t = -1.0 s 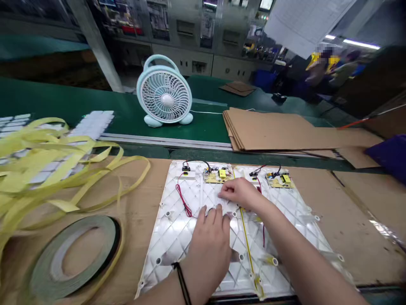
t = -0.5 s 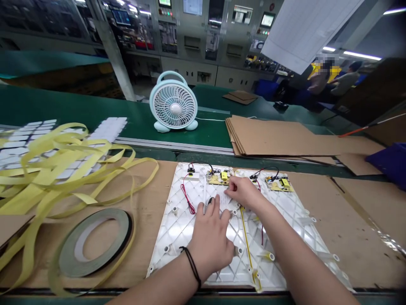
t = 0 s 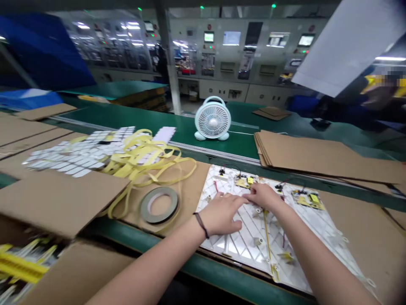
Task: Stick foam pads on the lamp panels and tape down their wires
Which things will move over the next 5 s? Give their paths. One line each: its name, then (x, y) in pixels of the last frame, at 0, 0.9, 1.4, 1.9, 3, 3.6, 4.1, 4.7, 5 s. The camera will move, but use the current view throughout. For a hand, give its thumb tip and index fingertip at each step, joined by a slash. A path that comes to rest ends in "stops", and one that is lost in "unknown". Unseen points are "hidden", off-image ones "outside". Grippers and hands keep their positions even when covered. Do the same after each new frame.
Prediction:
strip of black tape: hidden hidden hidden (170, 216) hidden hidden (257, 166) (254, 169) (253, 171)
red and black wires: (216, 188) (216, 188) (216, 188) (216, 188) (216, 188) (219, 196) (237, 190) (236, 192) (237, 194)
left hand: (240, 224)/(246, 206) (168, 210)/(176, 208) (176, 201)/(177, 187) unknown
right hand: (245, 195)/(254, 197) (172, 220)/(168, 212) (179, 216)/(174, 216) (176, 223)/(184, 229) (177, 252)/(178, 253) (259, 185)/(263, 187) (247, 191)/(261, 166) (246, 191)/(256, 168) (247, 193)/(253, 169)

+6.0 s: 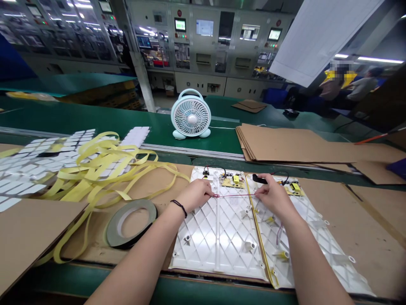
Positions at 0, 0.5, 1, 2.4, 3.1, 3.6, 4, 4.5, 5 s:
strip of black tape: (259, 179) (237, 193) (208, 212) (213, 195) (213, 191) (213, 192) (212, 192) (210, 195) (212, 200)
red and black wires: (221, 196) (216, 197) hidden hidden (207, 191) hidden hidden hidden (208, 199)
left hand: (212, 195)/(216, 198) (207, 194)/(218, 186) (207, 195)/(217, 180) (206, 194)/(216, 175) (204, 205)/(213, 197) (208, 204)/(215, 196) (208, 206)/(214, 198) (205, 205)/(211, 200) (134, 247)/(139, 238)
right hand: (258, 194)/(256, 177) (264, 183)/(253, 169) (214, 210)/(220, 200) (215, 197)/(216, 189) (217, 196)/(214, 185) (221, 198)/(214, 185) (220, 207)/(214, 196) (214, 198)/(214, 200) (206, 205)/(204, 192)

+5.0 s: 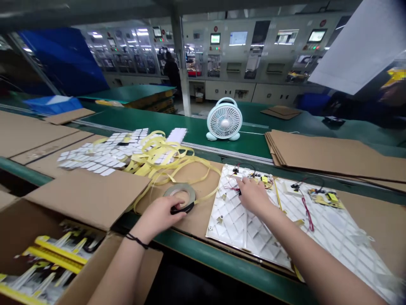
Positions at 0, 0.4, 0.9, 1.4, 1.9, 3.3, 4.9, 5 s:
roll of black tape with yellow backing: (180, 198) (184, 198) (184, 202) (186, 201) (185, 203) (195, 194) stops
strip of black tape: hidden hidden hidden (189, 214) (182, 228) hidden (353, 192) (354, 193)
red and black wires: (308, 213) (308, 213) (308, 213) (308, 213) (308, 213) (313, 200) (296, 204) (292, 205)
left hand: (186, 208)/(187, 205) (191, 212)/(195, 210) (184, 194)/(178, 207) (181, 216)/(185, 215) (174, 203)/(174, 204) (321, 198)/(321, 199) (298, 202)/(301, 206) unknown
right hand: (237, 193)/(234, 183) (193, 210)/(188, 205) (192, 229)/(193, 231) (196, 219)/(203, 224) (191, 242)/(189, 245) unknown

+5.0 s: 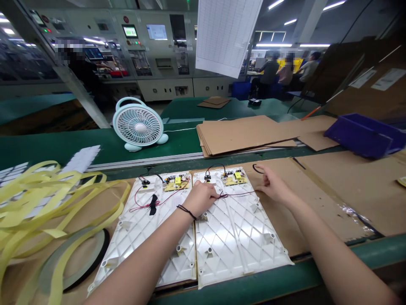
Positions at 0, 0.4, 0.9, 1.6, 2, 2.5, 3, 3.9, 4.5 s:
strip of black tape: (257, 169) (254, 168) (223, 206) (220, 197) (220, 201) (221, 204) (221, 201) (221, 197) (221, 196)
red and black wires: (226, 195) (224, 197) (221, 197) (219, 198) (218, 199) (219, 198) (218, 198) (217, 199) hidden
right hand: (259, 186)/(256, 167) (261, 178)/(258, 169) (224, 205)/(228, 195) (224, 199)/(220, 190) (224, 198)/(224, 196) (224, 202)/(222, 195) (227, 199)/(221, 197) (225, 197)/(219, 190) (226, 194)/(215, 179)

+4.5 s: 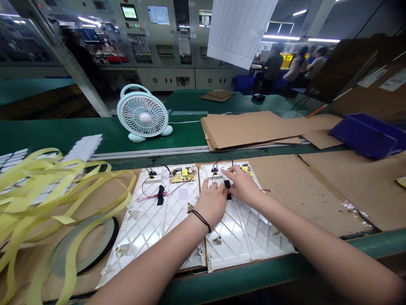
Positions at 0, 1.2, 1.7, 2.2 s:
white lamp panel with yellow edge: (242, 214) (242, 214) (242, 214) (250, 209)
right hand: (233, 187)/(222, 172) (230, 198)/(223, 188) (231, 219)/(226, 211) (260, 256)/(262, 253)

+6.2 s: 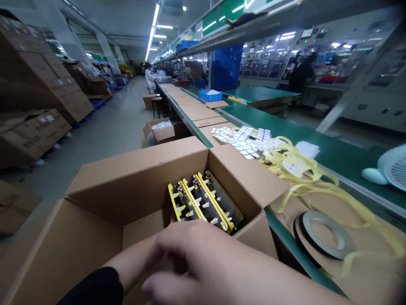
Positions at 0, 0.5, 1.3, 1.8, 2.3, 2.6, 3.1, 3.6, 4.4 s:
roll of black tape with yellow backing: (324, 236) (324, 236) (324, 236) (321, 213) stops
sheet of white foam pads: (307, 150) (307, 150) (307, 150) (307, 150) (307, 150) (307, 150) (310, 143) (317, 137) outside

